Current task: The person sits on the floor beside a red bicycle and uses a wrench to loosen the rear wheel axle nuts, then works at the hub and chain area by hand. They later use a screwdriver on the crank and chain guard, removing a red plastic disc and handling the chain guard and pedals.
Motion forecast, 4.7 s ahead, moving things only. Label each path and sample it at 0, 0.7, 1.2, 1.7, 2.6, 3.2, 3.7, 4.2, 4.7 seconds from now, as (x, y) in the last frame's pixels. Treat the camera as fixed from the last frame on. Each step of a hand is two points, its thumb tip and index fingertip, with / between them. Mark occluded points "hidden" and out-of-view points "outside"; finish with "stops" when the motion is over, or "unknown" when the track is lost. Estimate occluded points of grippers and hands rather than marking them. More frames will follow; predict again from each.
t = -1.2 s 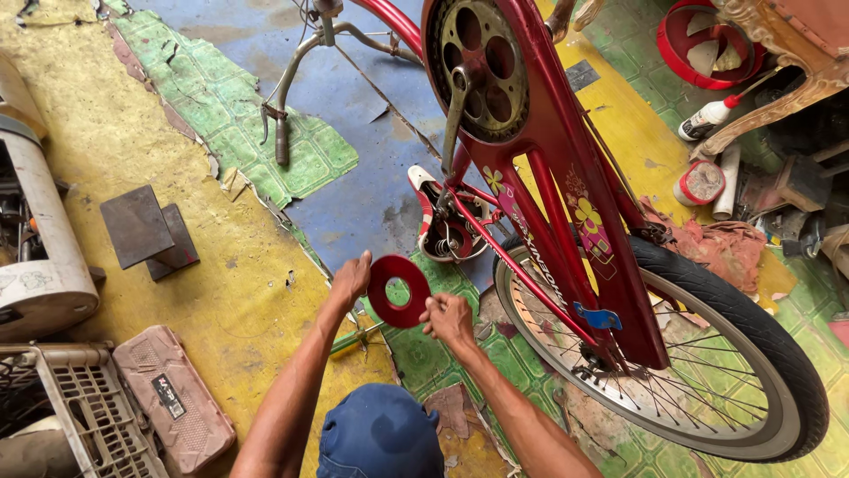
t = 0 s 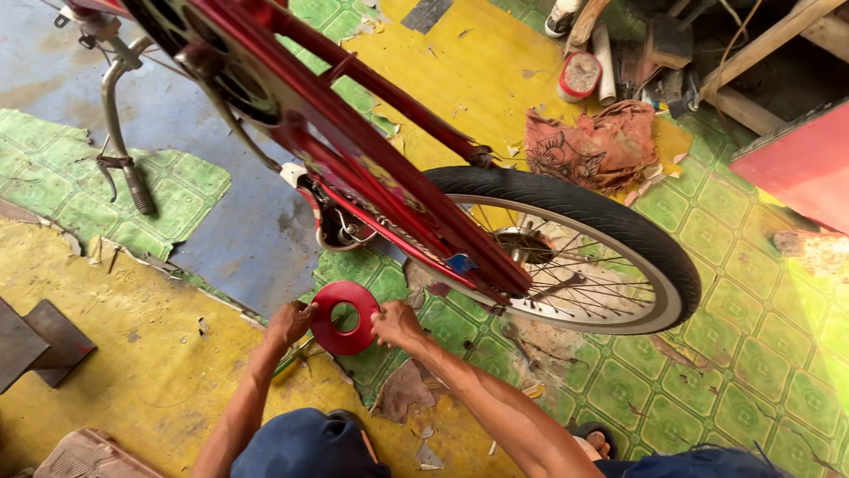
left hand: (332, 289)/(318, 301) (449, 359)/(430, 325) (453, 329)/(440, 301) (284, 176)/(271, 154) (216, 106)/(223, 91) (197, 74)/(193, 52) (236, 33)/(205, 8) (269, 60)/(223, 21) (251, 68)/(276, 76)
right hand: (369, 312)/(371, 316) (479, 331)/(480, 324) (473, 298)/(469, 257) (510, 293)/(506, 253) (529, 288)/(534, 272) (523, 288)/(510, 254) (512, 299)/(507, 252) (516, 295)/(509, 271) (514, 298)/(503, 271)

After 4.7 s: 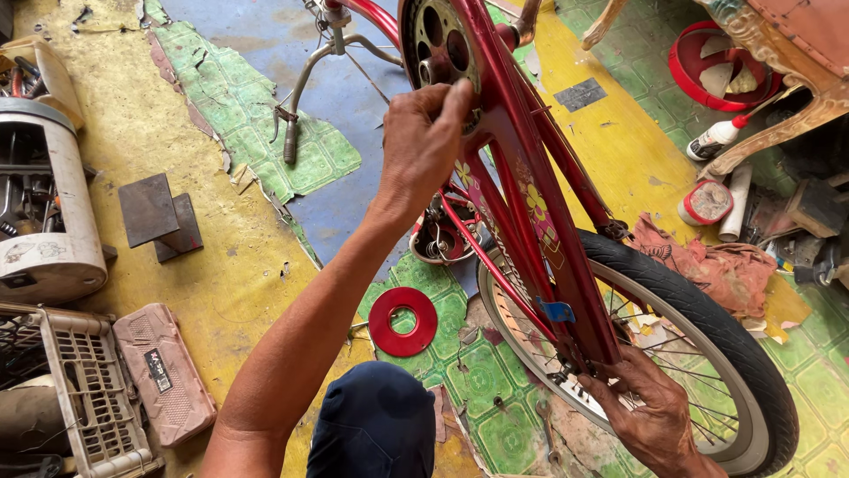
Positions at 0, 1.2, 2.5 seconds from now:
left hand: (464, 91)/(475, 103) (404, 89)/(411, 89) (425, 125)/(428, 115)
right hand: (585, 382)/(584, 351) (574, 372)/(572, 337) (590, 378)/(595, 347)

